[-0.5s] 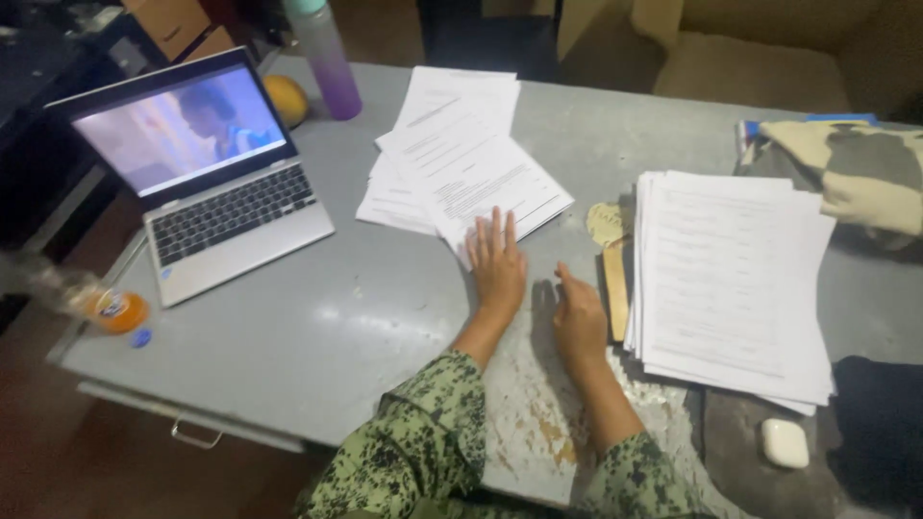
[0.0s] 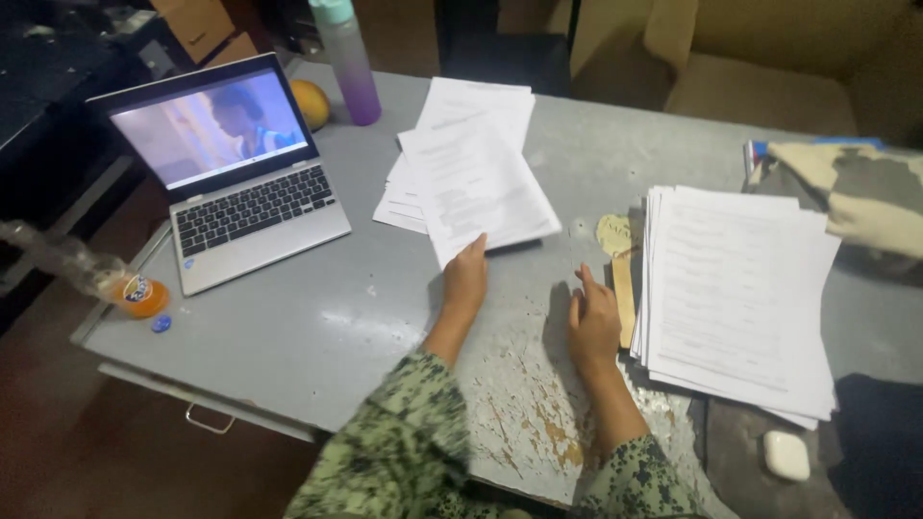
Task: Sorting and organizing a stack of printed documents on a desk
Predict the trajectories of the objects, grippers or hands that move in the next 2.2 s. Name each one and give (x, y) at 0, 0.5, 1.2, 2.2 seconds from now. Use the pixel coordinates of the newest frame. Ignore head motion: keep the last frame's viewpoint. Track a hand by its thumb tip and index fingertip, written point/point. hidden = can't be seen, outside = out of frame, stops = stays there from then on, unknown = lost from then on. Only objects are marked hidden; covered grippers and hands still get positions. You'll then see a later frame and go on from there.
printed white paper document: (477, 187) (401, 352) (393, 381) (433, 379)
left hand: (478, 259)/(482, 237) (344, 463)/(354, 448) (374, 496)/(377, 483) (362, 481)/(381, 428)
right hand: (578, 296)/(583, 268) (569, 291)/(564, 276) (585, 312)/(579, 294) (530, 341)/(522, 322)

